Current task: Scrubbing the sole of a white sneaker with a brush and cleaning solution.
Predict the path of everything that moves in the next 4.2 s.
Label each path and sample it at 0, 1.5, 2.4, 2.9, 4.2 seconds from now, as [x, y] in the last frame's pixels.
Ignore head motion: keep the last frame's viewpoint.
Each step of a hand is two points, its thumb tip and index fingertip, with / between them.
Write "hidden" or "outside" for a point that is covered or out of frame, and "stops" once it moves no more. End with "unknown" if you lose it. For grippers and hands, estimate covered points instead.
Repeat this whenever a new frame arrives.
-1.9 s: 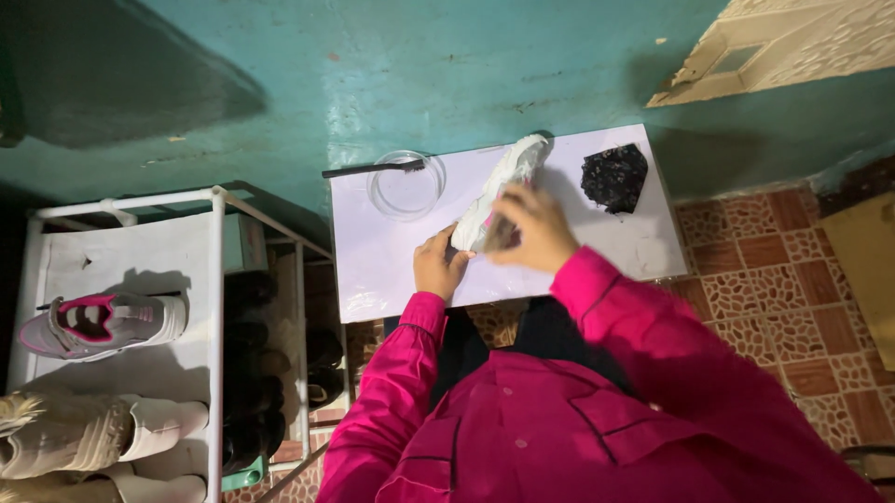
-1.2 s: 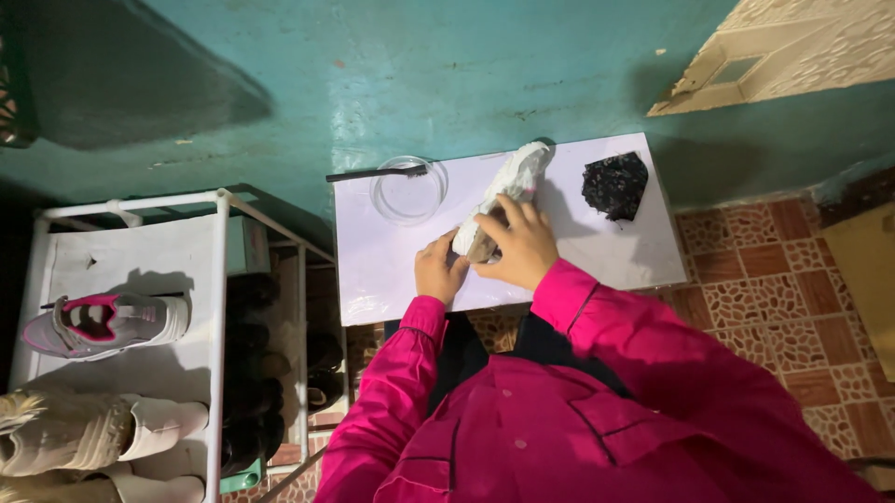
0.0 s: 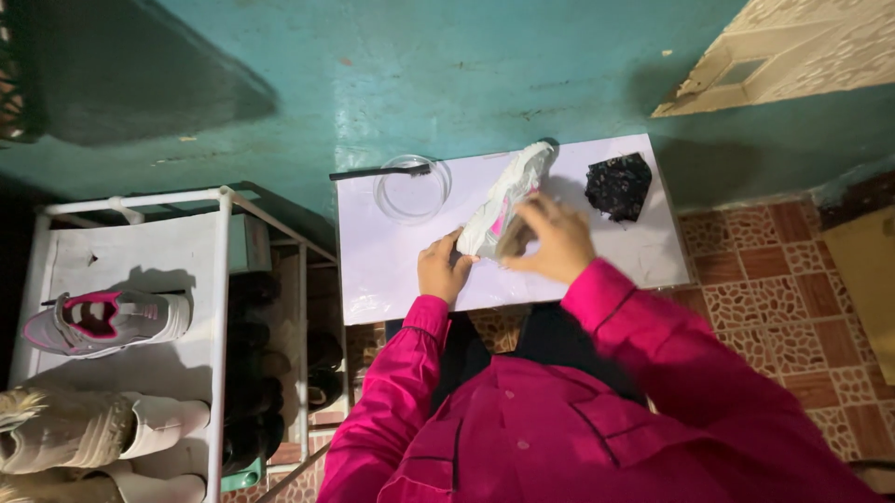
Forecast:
wooden scrub brush: [516, 231] [522, 199] [511, 241] [530, 218] [558, 218]
right hand: [507, 261]/[513, 212] [504, 223]/[524, 171] [501, 269]/[498, 217] [518, 242]/[532, 187] [542, 235]/[546, 211]

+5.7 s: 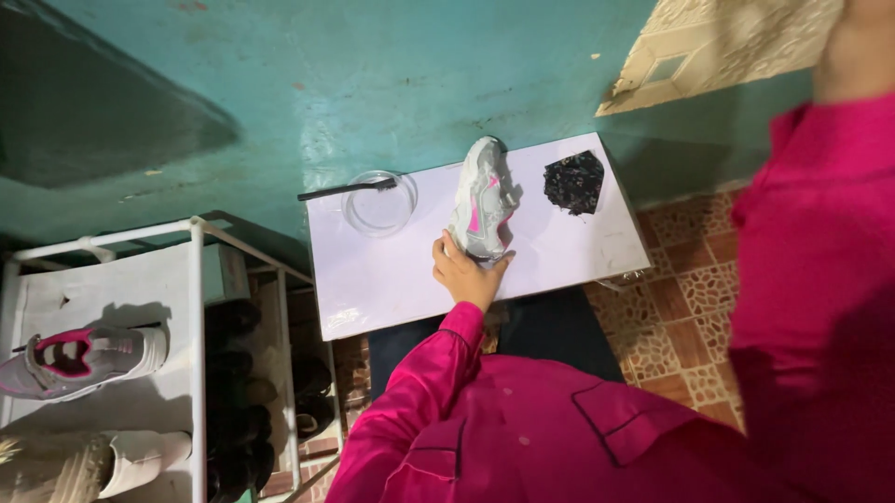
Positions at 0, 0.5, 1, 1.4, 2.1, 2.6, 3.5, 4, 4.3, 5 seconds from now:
white and gray sneaker with pink accents: [484, 200] [476, 227] [479, 245] [481, 246] [482, 244] [486, 241] stops
wooden scrub brush: hidden [595, 206] [502, 210] [503, 209] [511, 195] [540, 181] [516, 197] [537, 182] [537, 178] [518, 184]
left hand: [505, 262]/[442, 229] [477, 284]/[424, 245] [478, 300]/[430, 253] stops
right hand: [780, 2]/[832, 1] [577, 235]/[610, 174] [487, 237]/[503, 182] [491, 236]/[505, 187] [493, 220]/[514, 189] [519, 185]/[540, 168] [499, 224]/[527, 178] [513, 199]/[556, 156] [516, 196]/[556, 151] [505, 210]/[529, 150]

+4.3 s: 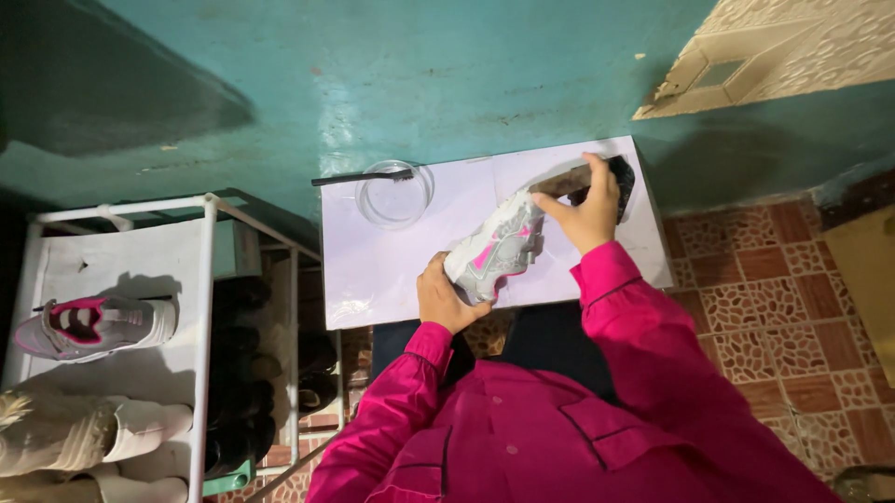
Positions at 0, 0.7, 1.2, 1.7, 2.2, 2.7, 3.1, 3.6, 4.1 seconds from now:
wooden scrub brush: [562, 183] [541, 187] [529, 212] [562, 184] [530, 203] [581, 180] [575, 176] [536, 196] [512, 225]
right hand: [538, 200]/[586, 156] [524, 214]/[557, 152] [513, 237]/[542, 182] [537, 203]/[582, 162] [510, 228]/[542, 169] [555, 185]/[604, 154] [550, 179]/[597, 150] [516, 212]/[549, 169] [500, 241]/[519, 201]

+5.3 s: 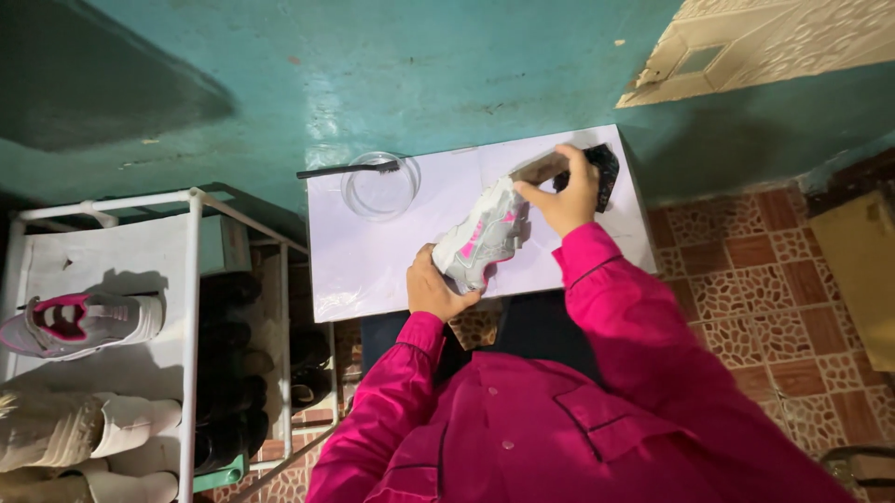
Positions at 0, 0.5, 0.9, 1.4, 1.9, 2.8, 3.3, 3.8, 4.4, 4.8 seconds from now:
wooden scrub brush: [540, 168] [558, 169] [564, 171] [564, 165] [558, 161] [511, 191] [513, 190] [519, 185] [525, 182] [556, 158]
right hand: [519, 189]/[560, 147] [532, 175]/[556, 162] [539, 173]/[571, 151] [541, 168]/[574, 143] [537, 164]/[572, 138] [492, 212]/[511, 180] [491, 217]/[510, 185] [499, 211]/[514, 180] [505, 208]/[534, 166] [530, 164]/[565, 135]

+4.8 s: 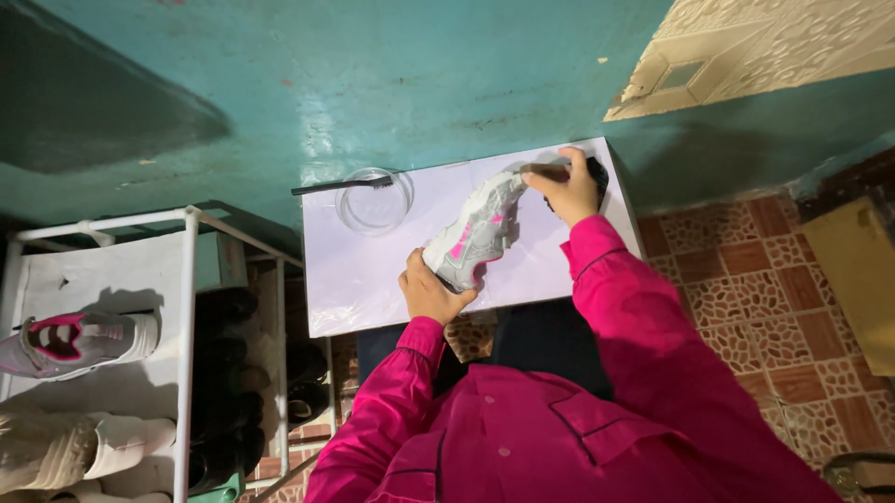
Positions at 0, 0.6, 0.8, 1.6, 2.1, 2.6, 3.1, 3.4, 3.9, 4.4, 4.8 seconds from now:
right hand: [521, 178]/[555, 149] [532, 171]/[562, 148] [528, 171]/[561, 141] [532, 163]/[556, 142] [535, 162]/[559, 145] [533, 170]/[557, 147] [539, 165]/[556, 148] [528, 167]/[556, 143] [528, 171]/[553, 150] [518, 164]/[548, 143] [522, 160]/[550, 152]

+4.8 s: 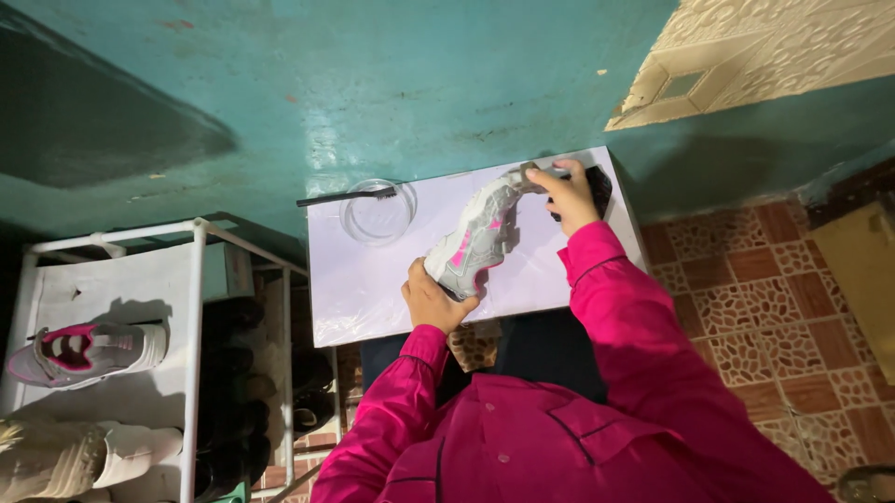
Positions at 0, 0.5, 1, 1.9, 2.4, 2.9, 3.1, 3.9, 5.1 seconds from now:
wooden scrub brush: [545, 172] [539, 174] [531, 172] [528, 169] [520, 174] [504, 180] [510, 175] [513, 180] [546, 169]
right hand: [526, 170]/[554, 162] [516, 179]/[550, 154] [509, 184]/[543, 149] [504, 189]/[541, 145] [494, 194]/[531, 142] [485, 203]/[511, 157] [490, 191]/[513, 169] [490, 199]/[513, 180] [529, 174]/[558, 149]

